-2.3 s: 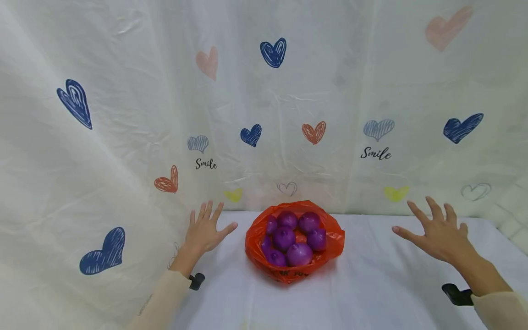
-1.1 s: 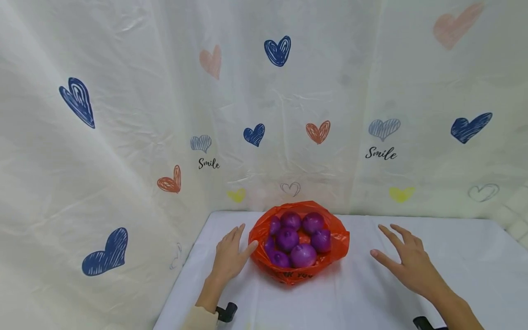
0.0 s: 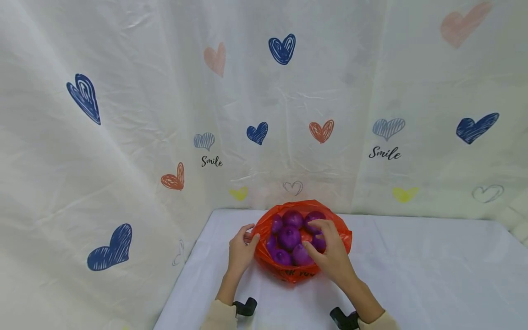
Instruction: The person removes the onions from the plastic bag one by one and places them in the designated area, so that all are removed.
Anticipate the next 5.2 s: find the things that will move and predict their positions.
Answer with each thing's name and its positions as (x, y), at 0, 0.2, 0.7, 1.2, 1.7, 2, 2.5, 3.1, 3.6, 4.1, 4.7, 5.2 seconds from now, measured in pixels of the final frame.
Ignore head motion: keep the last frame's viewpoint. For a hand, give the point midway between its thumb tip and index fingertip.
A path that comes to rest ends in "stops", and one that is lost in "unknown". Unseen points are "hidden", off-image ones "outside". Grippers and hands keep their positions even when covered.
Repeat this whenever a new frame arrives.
purple onion: (302, 255) (302, 255) (302, 255) (301, 254) (301, 255) (303, 252) (306, 242) (322, 224) (351, 216) (369, 218) (373, 229) (372, 235)
right hand: (313, 235) (310, 237) (311, 242) (307, 252) (307, 255) (308, 251) (310, 242) (328, 225) (358, 216) (376, 217) (380, 227) (381, 234)

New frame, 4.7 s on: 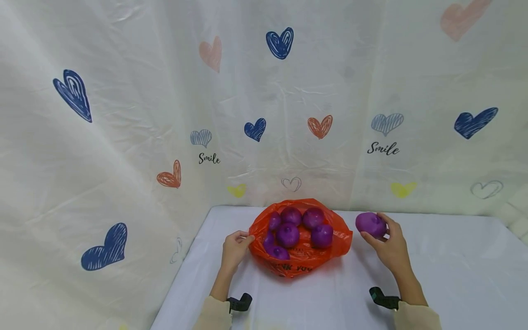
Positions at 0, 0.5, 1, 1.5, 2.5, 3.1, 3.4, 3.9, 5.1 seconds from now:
purple onion: (371, 225) (371, 232) (370, 236) stops
right hand: (378, 224) (379, 231) (378, 235) (379, 235) (383, 229) (378, 212) (364, 211) (329, 220) (321, 228)

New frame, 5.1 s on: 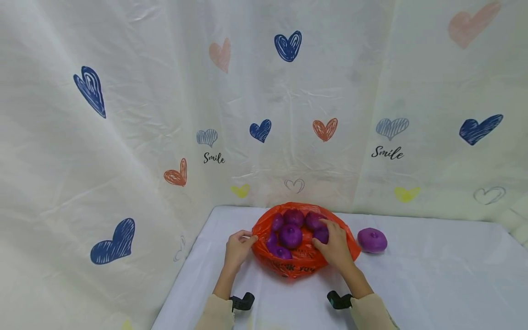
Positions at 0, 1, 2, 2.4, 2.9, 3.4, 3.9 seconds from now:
purple onion: (321, 236) (314, 240) (321, 227) (335, 221) (357, 216) (379, 215) (394, 217)
right hand: (324, 230) (321, 239) (327, 228) (341, 222) (364, 216) (386, 215) (402, 216)

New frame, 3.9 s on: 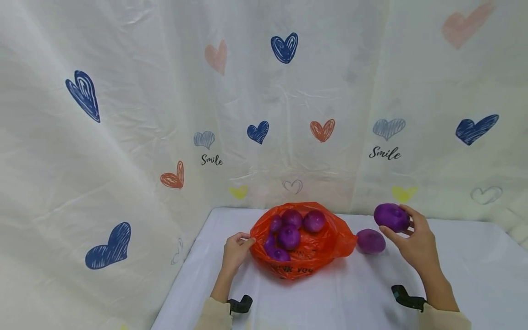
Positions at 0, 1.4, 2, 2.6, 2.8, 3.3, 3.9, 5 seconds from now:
purple onion: (392, 217) (406, 239) (404, 243) stops
right hand: (399, 217) (416, 236) (413, 240) (413, 241) (413, 240) (413, 240) (417, 226) (337, 226)

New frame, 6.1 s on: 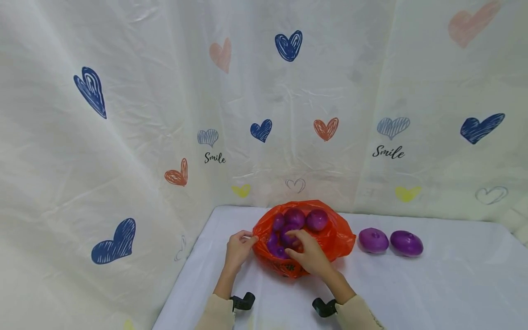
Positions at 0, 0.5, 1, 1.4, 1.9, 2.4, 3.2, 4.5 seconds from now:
purple onion: (281, 252) (281, 252) (281, 254) (281, 255) (282, 255) (283, 252) (296, 236) (351, 215)
right hand: (292, 244) (288, 253) (286, 254) (285, 256) (285, 256) (288, 252) (306, 235) (364, 215)

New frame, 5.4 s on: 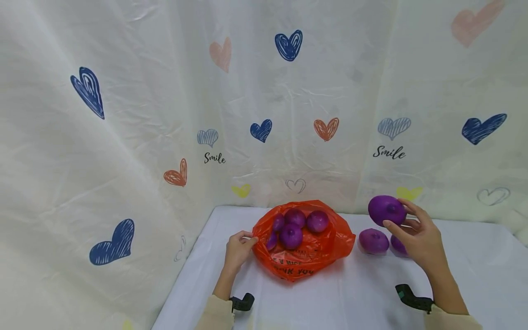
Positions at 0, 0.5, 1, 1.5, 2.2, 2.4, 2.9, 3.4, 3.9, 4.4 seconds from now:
purple onion: (387, 211) (406, 212) (423, 215) (436, 223) (443, 240) (443, 243) (441, 246) stops
right hand: (402, 211) (420, 211) (437, 215) (451, 221) (458, 236) (460, 239) (458, 244) (456, 245) (457, 245) (462, 243)

